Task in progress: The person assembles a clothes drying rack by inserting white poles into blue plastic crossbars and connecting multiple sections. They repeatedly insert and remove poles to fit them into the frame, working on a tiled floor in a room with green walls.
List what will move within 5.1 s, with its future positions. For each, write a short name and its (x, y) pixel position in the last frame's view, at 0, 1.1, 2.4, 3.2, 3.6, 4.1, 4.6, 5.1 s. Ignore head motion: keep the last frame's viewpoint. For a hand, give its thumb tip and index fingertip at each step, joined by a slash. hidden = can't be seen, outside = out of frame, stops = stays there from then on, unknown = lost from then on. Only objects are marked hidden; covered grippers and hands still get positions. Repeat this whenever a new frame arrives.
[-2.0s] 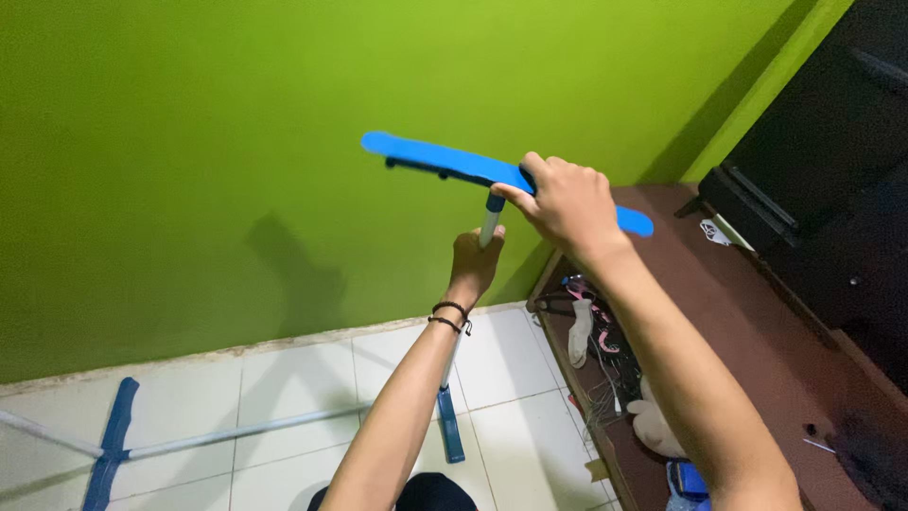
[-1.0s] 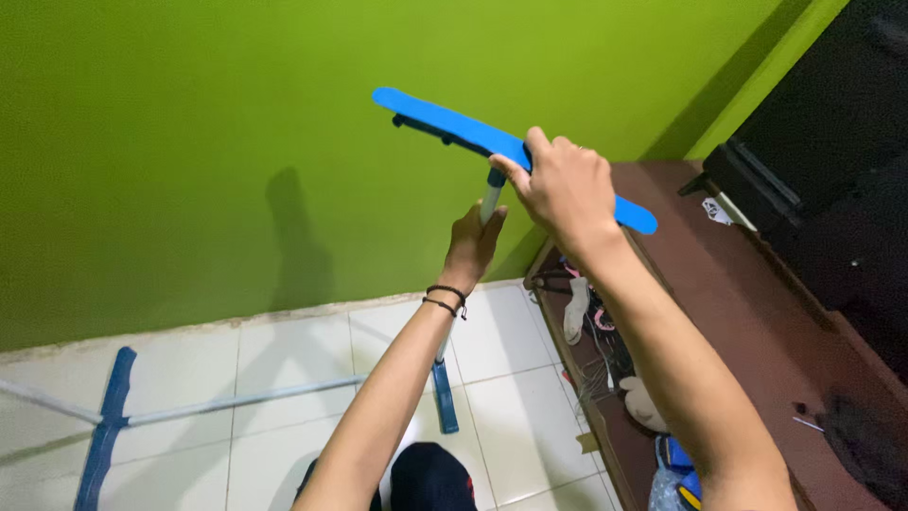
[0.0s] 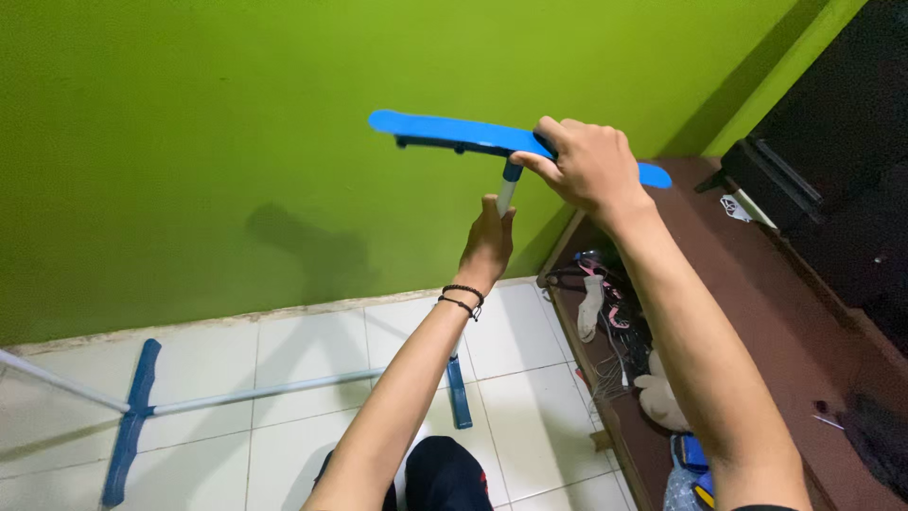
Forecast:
blue plastic crossbar: (519, 143) (580, 96) (378, 259) outside outside outside outside hidden
left hand: (513, 208)/(498, 203) (497, 191)/(488, 190) (382, 274)/(394, 260) outside outside outside outside outside
right hand: (512, 159)/(549, 143) (574, 100)/(602, 108) (391, 246)/(399, 235) outside outside outside outside outside

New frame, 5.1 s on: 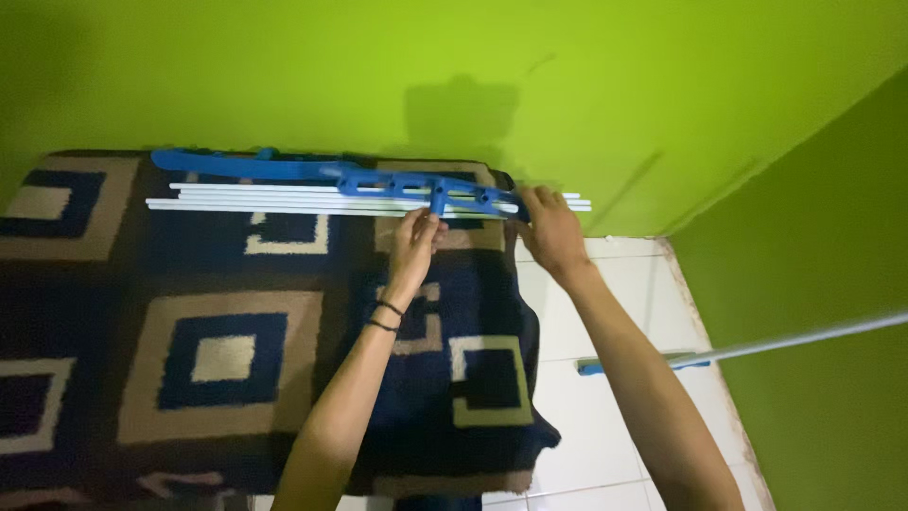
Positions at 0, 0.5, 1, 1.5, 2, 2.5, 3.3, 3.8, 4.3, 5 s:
blue plastic crossbar: (438, 190) (446, 146) (440, 158) (429, 162) (424, 161) (420, 160) (427, 154) stops
left hand: (435, 215)/(438, 212) (428, 203)/(425, 194) (435, 198)/(435, 193) (451, 211)/(448, 192) (451, 213)/(448, 196) (446, 210)/(442, 195) (507, 263)/(506, 250) (639, 510)/(644, 493) outside outside
right hand: (511, 223)/(520, 192) (509, 178)/(514, 149) (497, 187)/(504, 158) (491, 188)/(493, 157) (488, 188)/(490, 156) (479, 187)/(487, 149) (550, 289)/(568, 258) outside outside outside

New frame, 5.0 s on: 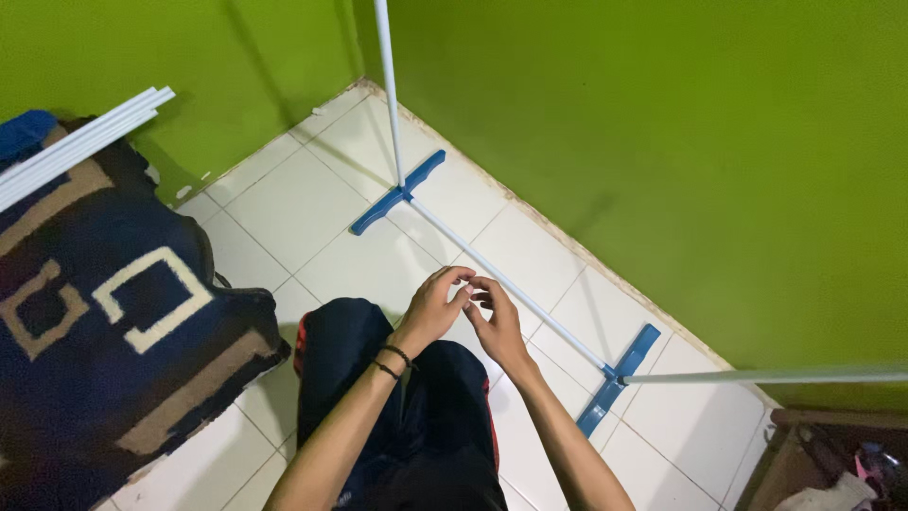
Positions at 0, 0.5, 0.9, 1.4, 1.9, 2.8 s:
left hand: (470, 291)/(471, 276) (459, 231)/(460, 220) (456, 204)/(454, 193) (417, 179)/(412, 166) (429, 126)/(427, 124) (434, 125)/(435, 128)
right hand: (465, 304)/(473, 280) (457, 258)/(468, 241) (443, 234)/(451, 216) (447, 184)/(459, 170) (453, 230)/(458, 209) (449, 231)/(452, 219)

